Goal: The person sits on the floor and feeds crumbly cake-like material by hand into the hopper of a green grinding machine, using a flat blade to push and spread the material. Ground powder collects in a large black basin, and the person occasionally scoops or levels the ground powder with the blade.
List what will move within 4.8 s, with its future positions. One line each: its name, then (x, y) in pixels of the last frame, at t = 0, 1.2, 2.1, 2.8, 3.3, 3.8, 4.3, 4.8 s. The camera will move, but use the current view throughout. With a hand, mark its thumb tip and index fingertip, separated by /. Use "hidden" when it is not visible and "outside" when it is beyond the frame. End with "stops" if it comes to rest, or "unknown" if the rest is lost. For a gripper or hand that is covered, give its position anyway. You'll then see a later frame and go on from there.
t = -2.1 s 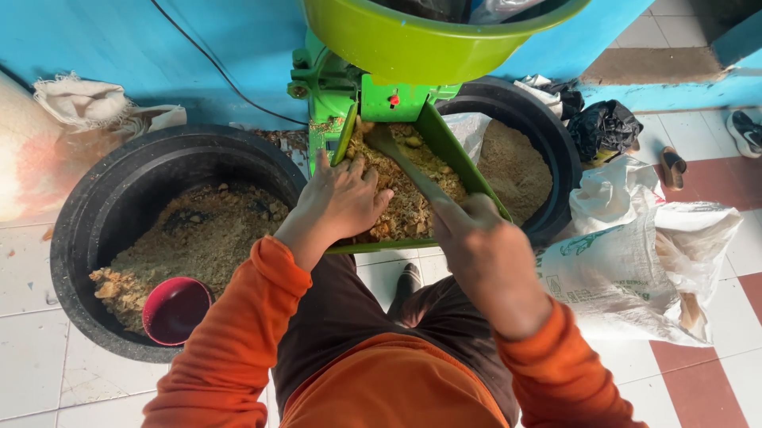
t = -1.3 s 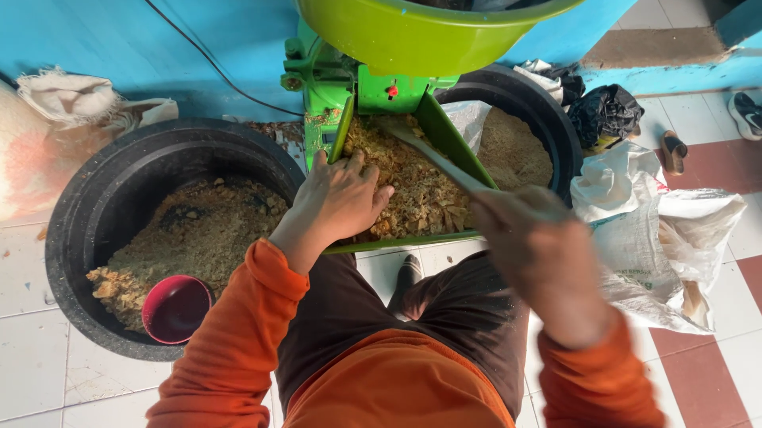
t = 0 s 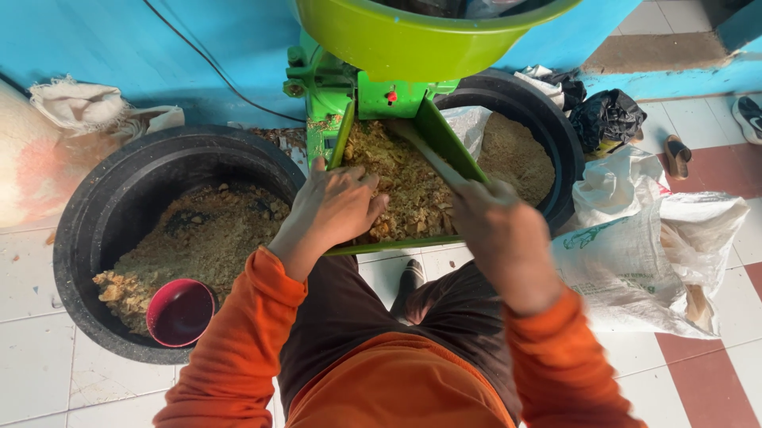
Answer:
long flat wooden spatula: (438, 162) (431, 163) (420, 168) (439, 175) (421, 167) (481, 197) (431, 162) (465, 184)
left hand: (383, 196)/(369, 186) (377, 191)/(360, 189) (367, 178)/(366, 175) (366, 190)/(365, 191) (362, 185)/(356, 191) (371, 140)/(364, 153) (382, 173)/(357, 180) (373, 186)/(348, 201)
right hand: (461, 208)/(460, 198) (457, 208)/(459, 189) (443, 209)/(447, 201) (474, 217)/(480, 203) (441, 205)/(446, 198) (525, 243)/(528, 228) (456, 199)/(459, 196) (505, 224)/(505, 213)

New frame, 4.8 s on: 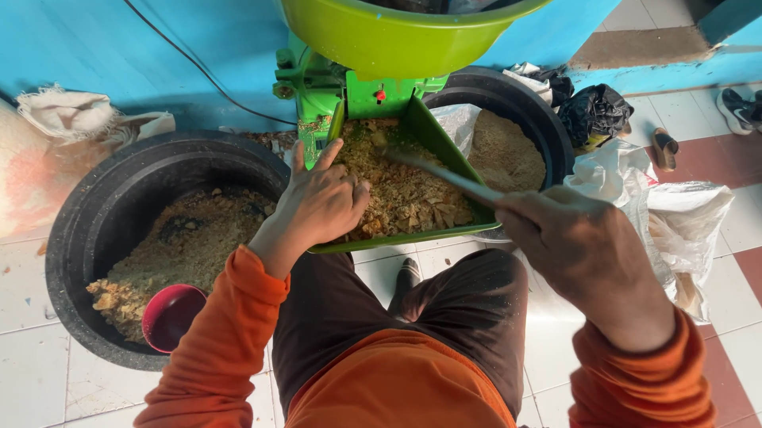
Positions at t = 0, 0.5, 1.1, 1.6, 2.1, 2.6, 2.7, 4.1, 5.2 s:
long flat wooden spatula: (454, 178) (400, 165) (418, 158) (435, 160) (402, 170) (440, 161) (460, 169) (445, 173) (460, 183)
left hand: (364, 184)/(340, 200) (362, 184)/(341, 196) (363, 187)/(342, 190) (362, 189)/(339, 201) (358, 192)/(344, 197) (369, 199)/(364, 190) (374, 196)/(366, 193) (327, 174)/(322, 183) (362, 129)/(356, 127)
right hand: (494, 216)/(494, 206) (424, 205)/(430, 200) (436, 195)/(444, 195) (465, 197)/(462, 190) (424, 208)/(431, 196) (462, 190)/(463, 181) (496, 199)/(499, 189) (469, 217)/(474, 202) (493, 229)/(497, 217)

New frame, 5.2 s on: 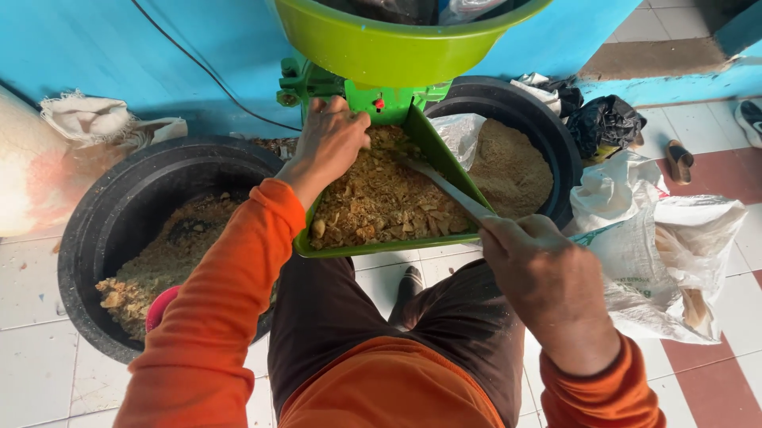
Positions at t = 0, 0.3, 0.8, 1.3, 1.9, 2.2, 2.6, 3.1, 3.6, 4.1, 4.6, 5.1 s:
long flat wooden spatula: (454, 191) (433, 179) (429, 186) (428, 181) (435, 186) (434, 184) (435, 181) (407, 175) (393, 190) (414, 180) (418, 174) (462, 199)
left hand: (362, 137)/(357, 134) (352, 142)/(354, 144) (280, 180)/(281, 163) (288, 414)/outside outside outside outside (263, 293)/(268, 283) (269, 351)/(266, 314) (272, 264)/(271, 238) (343, 204)/(336, 215) (354, 158)/(348, 170)
right hand: (485, 239)/(490, 227) (446, 210)/(452, 201) (474, 231)/(479, 218) (488, 221)/(492, 212) (500, 233)/(502, 219) (498, 229)/(501, 218) (499, 226)/(502, 216) (450, 205)/(454, 199) (440, 221)/(444, 208) (444, 210)/(448, 200) (437, 209)/(447, 204) (519, 242)/(522, 226)

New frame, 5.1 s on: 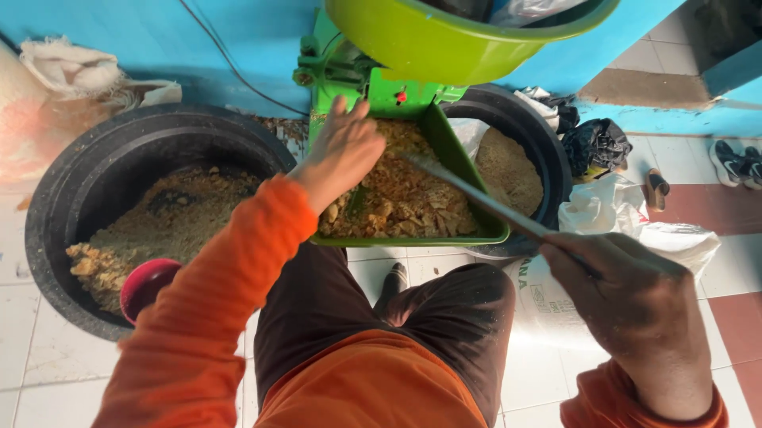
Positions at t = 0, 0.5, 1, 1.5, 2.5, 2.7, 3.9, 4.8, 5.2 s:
long flat wooden spatula: (486, 201) (431, 177) (459, 178) (470, 192) (446, 187) (450, 178) (444, 171) (444, 179) (469, 187)
left hand: (366, 148)/(359, 159) (354, 165)/(352, 174) (354, 150)/(365, 151) (352, 146)/(362, 157) (338, 143)/(330, 159) (337, 142)/(333, 161) (345, 166)/(347, 173) (358, 176)/(374, 163) (361, 179)/(378, 179)
right hand: (540, 250)/(544, 234) (462, 221)/(467, 211) (484, 215)/(491, 205) (499, 244)/(506, 232) (459, 223)/(466, 216) (465, 220)/(471, 210) (456, 217)/(463, 208) (478, 232)/(482, 222) (494, 232)/(501, 221)

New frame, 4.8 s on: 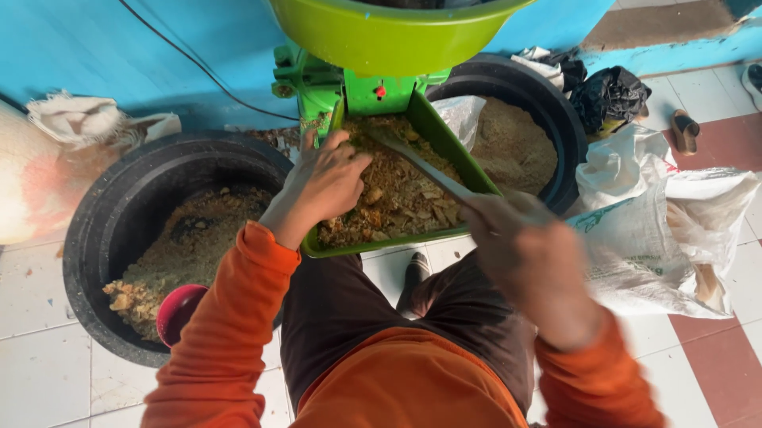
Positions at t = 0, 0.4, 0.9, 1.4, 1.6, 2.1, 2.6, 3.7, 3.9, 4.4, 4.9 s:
long flat wooden spatula: (429, 169) (453, 174) (421, 150) (421, 147) (429, 169) (436, 169) (419, 151) (419, 152) (421, 156) (568, 195) (602, 166)
left hand: (352, 177)/(366, 161) (355, 180)/(372, 176) (354, 186)/(371, 173) (354, 187)/(367, 175) (354, 181)/(368, 176) (352, 181)/(367, 176) (353, 185)/(367, 175) (353, 185)/(367, 176) (353, 184)/(365, 177) (393, 212)/(397, 194) (391, 167)/(400, 162)
right hand: (471, 217)/(475, 206) (485, 215)/(491, 203) (437, 186)/(447, 181) (440, 181)/(450, 177) (451, 203)/(457, 191) (465, 212)/(469, 200) (435, 179)/(437, 167) (443, 189)/(426, 166) (440, 187)/(436, 177) (647, 247)/(646, 231) (670, 346)/(670, 329)

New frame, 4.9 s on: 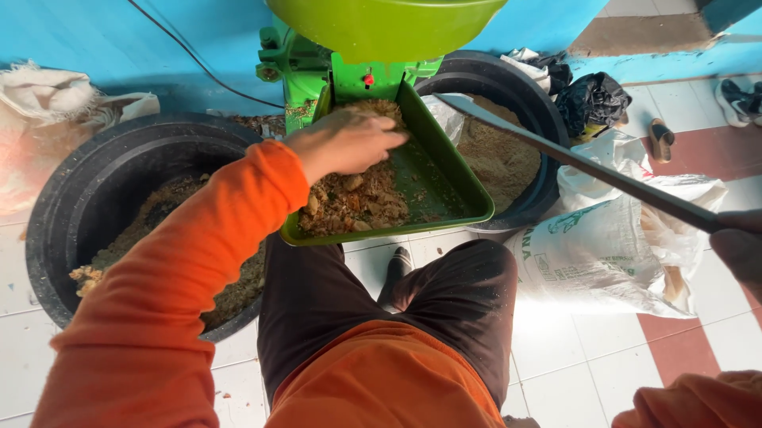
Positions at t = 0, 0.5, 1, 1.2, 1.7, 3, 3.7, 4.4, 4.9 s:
long flat wooden spatula: (583, 164) (469, 178) (454, 152) (471, 158) (462, 127) (446, 150) (509, 172) (432, 47) (358, 4)
left hand: (377, 158)/(387, 153) (350, 190)/(352, 184) (342, 149)/(347, 147) (332, 121)/(328, 133) (330, 120)/(327, 136) (357, 140)/(345, 142) (365, 168)/(353, 163) (406, 114)/(393, 105) (355, 50)/(342, 33)
right hand: (638, 339)/(639, 323) (507, 224)/(515, 212) (497, 176)/(535, 168) (522, 178)/(562, 182) (508, 130)/(547, 134) (482, 184)/(501, 180) (639, 213)/(638, 211) (475, 165)/(463, 167) (358, 184)/(337, 212)

